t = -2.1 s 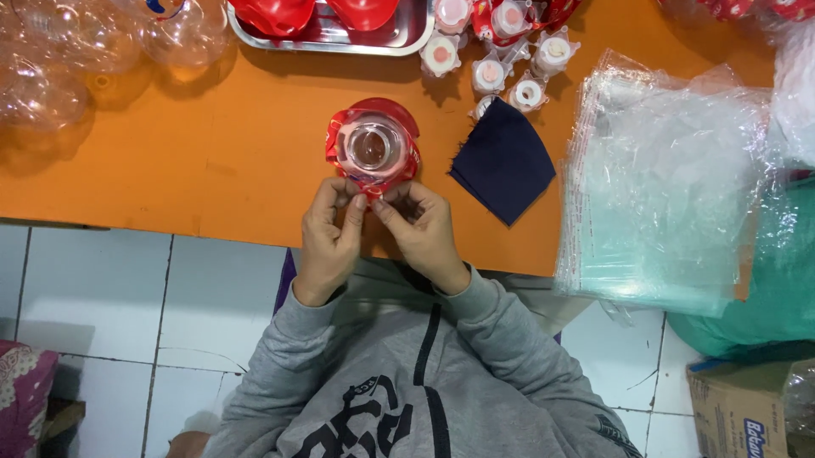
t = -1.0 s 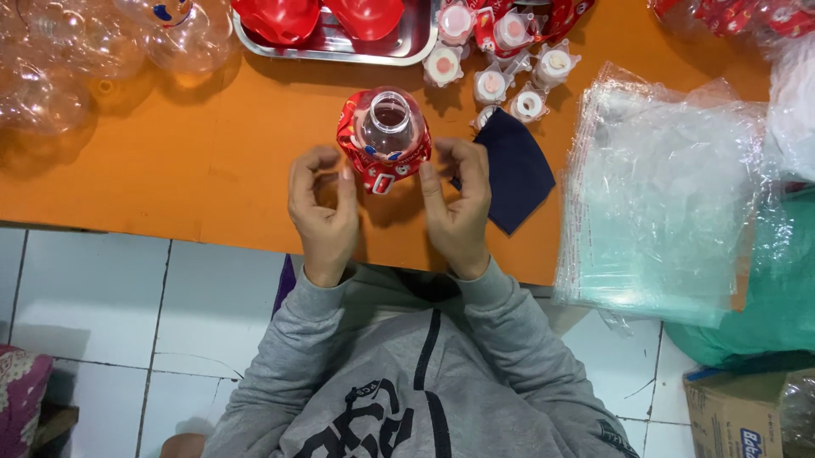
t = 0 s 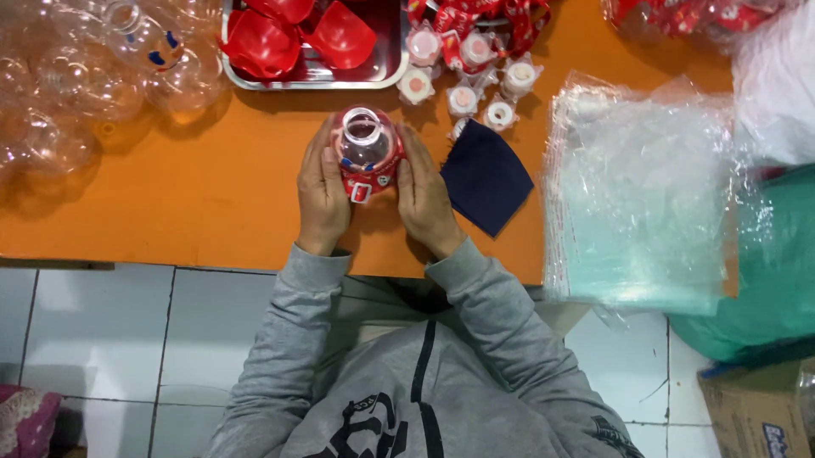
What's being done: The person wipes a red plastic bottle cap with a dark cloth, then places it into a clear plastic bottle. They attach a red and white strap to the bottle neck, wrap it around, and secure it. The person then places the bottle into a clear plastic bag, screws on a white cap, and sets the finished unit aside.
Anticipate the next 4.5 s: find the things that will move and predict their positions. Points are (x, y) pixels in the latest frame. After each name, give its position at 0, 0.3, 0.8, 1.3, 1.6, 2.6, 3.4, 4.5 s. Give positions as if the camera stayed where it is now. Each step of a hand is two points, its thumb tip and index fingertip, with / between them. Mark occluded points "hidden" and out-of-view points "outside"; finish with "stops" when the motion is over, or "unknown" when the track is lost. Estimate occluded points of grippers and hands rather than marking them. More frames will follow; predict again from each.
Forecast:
clear plastic bag: hidden hidden hidden hidden hidden (661, 185) (532, 235) (455, 263)
left hand: (326, 151)/(333, 118) (303, 174)/(278, 135) (347, 208)/(337, 191) (346, 209)/(340, 195) (350, 212)/(344, 198) (352, 208)/(346, 199) (426, 274)/(432, 219) (464, 353)/(471, 305)
right hand: (402, 163)/(396, 126) (409, 182)/(424, 139) (452, 226)/(460, 200) (471, 207)/(473, 204) (542, 208)/(555, 197) (633, 201)/(639, 193) (617, 288)/(622, 284) (458, 310)/(467, 255)

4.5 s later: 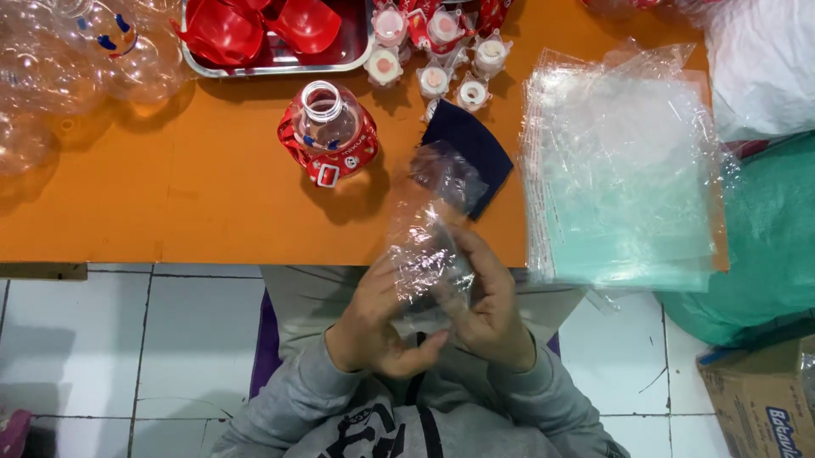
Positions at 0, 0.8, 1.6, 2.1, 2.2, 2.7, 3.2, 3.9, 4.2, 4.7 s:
clear plastic bottle with red strap: (329, 130) (329, 130) (334, 125) (444, 133) (438, 160) (412, 221) (462, 187) (478, 185) (486, 190) (487, 207)
clear plastic bag: (430, 235) (363, 235) (238, 191) (298, 173) (293, 167) (299, 166) (314, 161) (320, 159) (332, 164) (342, 163)
left hand: (445, 330)/(449, 278) (289, 211)/(277, 182) (302, 198)/(251, 172) (350, 233)/(314, 182) (355, 271)/(321, 209) (363, 277)/(337, 223) (377, 260)/(350, 212) (390, 276)/(368, 212) (371, 251)/(372, 241) (378, 256)/(379, 247)
right hand: (436, 285)/(444, 227) (460, 228)/(411, 222) (298, 148)/(336, 73) (451, 134)/(479, 79) (463, 166)/(470, 123) (435, 223)/(436, 173) (501, 194)/(499, 155) (521, 191)/(511, 156) (541, 198)/(517, 157) (545, 219)/(517, 179)

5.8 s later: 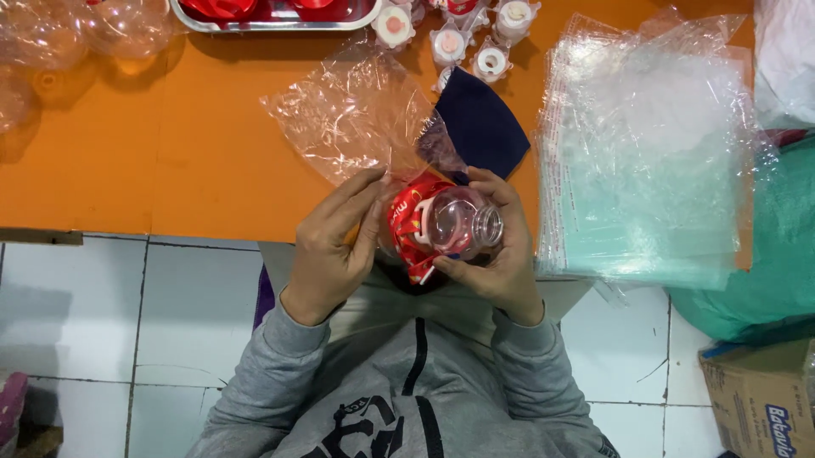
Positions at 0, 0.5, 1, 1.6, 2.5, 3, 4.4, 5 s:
clear plastic bottle with red strap: (433, 224) (435, 224) (437, 210) (426, 210) (441, 187) (448, 176) (431, 169) (427, 171)
clear plastic bag: (357, 125) (358, 124) (345, 126) (345, 118) (381, 118) (389, 122) stops
left hand: (383, 203)/(394, 182) (393, 211)/(406, 191) (378, 212)/(392, 188) (389, 228)/(371, 191) (365, 197)/(352, 163) (393, 213)/(379, 176) (400, 225)/(392, 199) (391, 211)/(390, 195)
right hand: (433, 265)/(474, 187) (423, 273)/(467, 186) (425, 249)/(483, 181) (412, 255)/(473, 177) (445, 223)/(491, 170) (435, 217)/(498, 174) (409, 204)/(468, 166) (409, 211)/(466, 156)

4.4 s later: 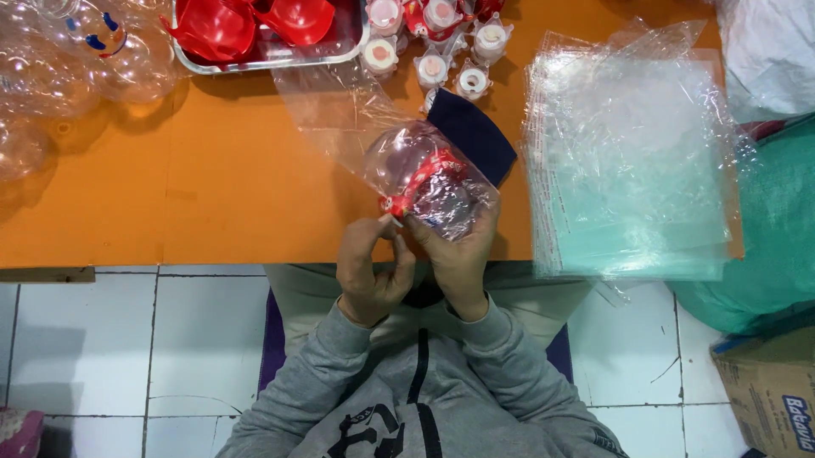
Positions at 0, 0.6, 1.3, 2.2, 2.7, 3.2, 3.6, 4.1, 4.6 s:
clear plastic bottle with red strap: (424, 181) (420, 183) (420, 178) (417, 168) (397, 130) (388, 130) (376, 145) (360, 139) (350, 139)
clear plastic bag: (379, 142) (378, 144) (396, 139) (386, 142) (379, 107) (353, 81) (368, 125) (362, 141) (355, 143)
left hand: (398, 236)/(389, 212) (389, 223)/(387, 207) (411, 234)/(407, 215) (390, 201)/(390, 187) (384, 200)/(347, 179) (393, 194)/(391, 196) (378, 205)/(385, 207) (303, 135)/(311, 152) (288, 127)/(297, 140)
right hand: (405, 215)/(458, 176) (406, 221)/(456, 167) (402, 212)/(437, 165) (394, 207)/(445, 167) (395, 151)/(414, 117) (441, 129)/(404, 120) (417, 149)/(402, 138) (416, 130)/(434, 177) (409, 132)/(427, 47)

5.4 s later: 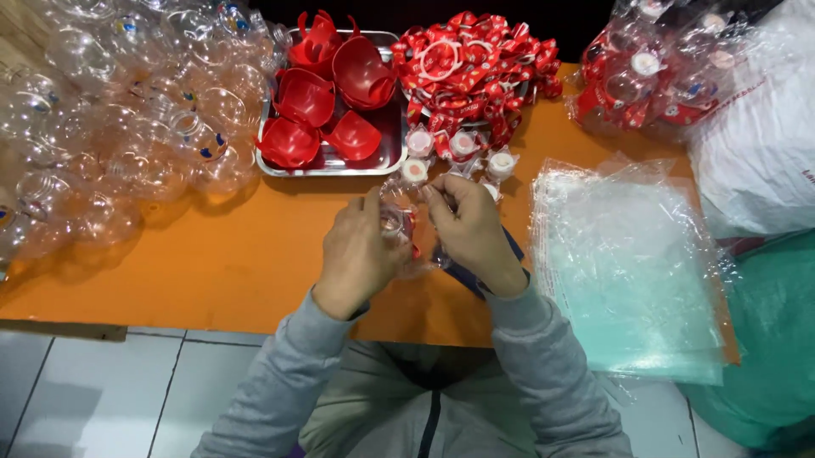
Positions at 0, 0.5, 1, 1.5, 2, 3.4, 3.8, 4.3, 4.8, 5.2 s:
clear plastic bottle with red strap: (393, 229) (391, 224) (391, 216) (406, 220) (414, 214) (410, 218) (409, 220) (394, 218) (390, 217) (388, 218)
clear plastic bag: (405, 223) (393, 224) (392, 222) (406, 223) (428, 215) (426, 219) (424, 221) (404, 219) stops
white cap in clear wrapper: (487, 195) (487, 195) (487, 195) (487, 195) (488, 187) (481, 177) (485, 187) (474, 183) stops
left hand: (404, 250)/(377, 193) (395, 236)/(370, 183) (370, 215)/(367, 200) (354, 197)/(371, 168) (426, 246)/(415, 177) (423, 249)/(406, 184) (423, 248)/(406, 184) (409, 246)/(389, 185) (404, 245)/(383, 183) (404, 246)/(382, 183)
right hand: (426, 193)/(421, 207) (409, 202)/(410, 195) (372, 223)/(388, 187) (390, 218)/(406, 205) (482, 195)/(484, 180) (468, 188)/(490, 174) (470, 192)/(487, 183) (445, 184)/(460, 173) (405, 157)/(424, 130) (412, 142)/(426, 114)

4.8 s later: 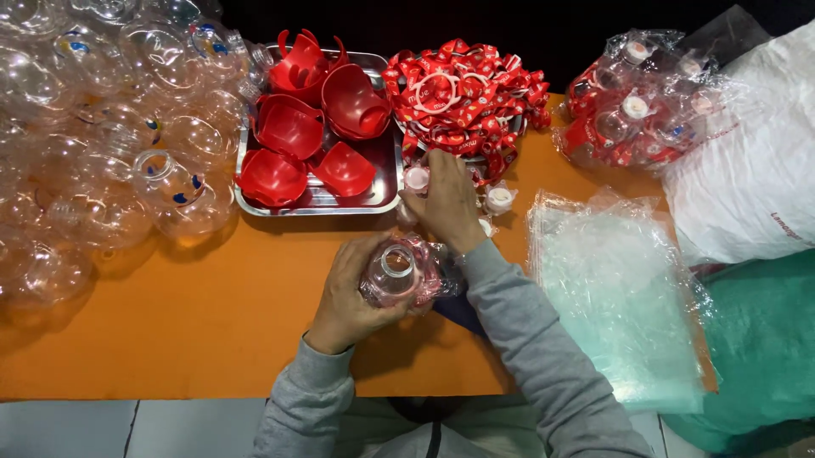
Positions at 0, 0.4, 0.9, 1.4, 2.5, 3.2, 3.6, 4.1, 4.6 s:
clear plastic bottle with red strap: (399, 272) (396, 273) (392, 274) (390, 273) (385, 284) stops
clear plastic bag: (411, 271) (410, 271) (398, 278) (394, 277) (402, 282) (398, 282) (399, 282) (400, 280) (388, 290)
pinkish white cap in clear wrapper: (416, 178) (424, 167) (397, 253) (400, 252) (421, 178) (411, 180) stops
wrapped white cap with orange centre: (407, 211) (407, 211) (407, 211) (407, 211) (407, 211) (407, 211) (410, 209) (417, 214) (384, 273)
left hand: (415, 302)/(391, 236) (413, 302)/(390, 235) (410, 306)/(387, 237) (413, 300)/(388, 237) (402, 316)/(379, 248) stops
right hand: (402, 193)/(423, 166) (413, 181)/(426, 151) (397, 274)/(385, 231) (400, 274)/(410, 240) (417, 191)/(428, 164) (402, 232)/(421, 213) (412, 221)/(420, 215) (425, 224)/(431, 227) (391, 287)/(370, 253)

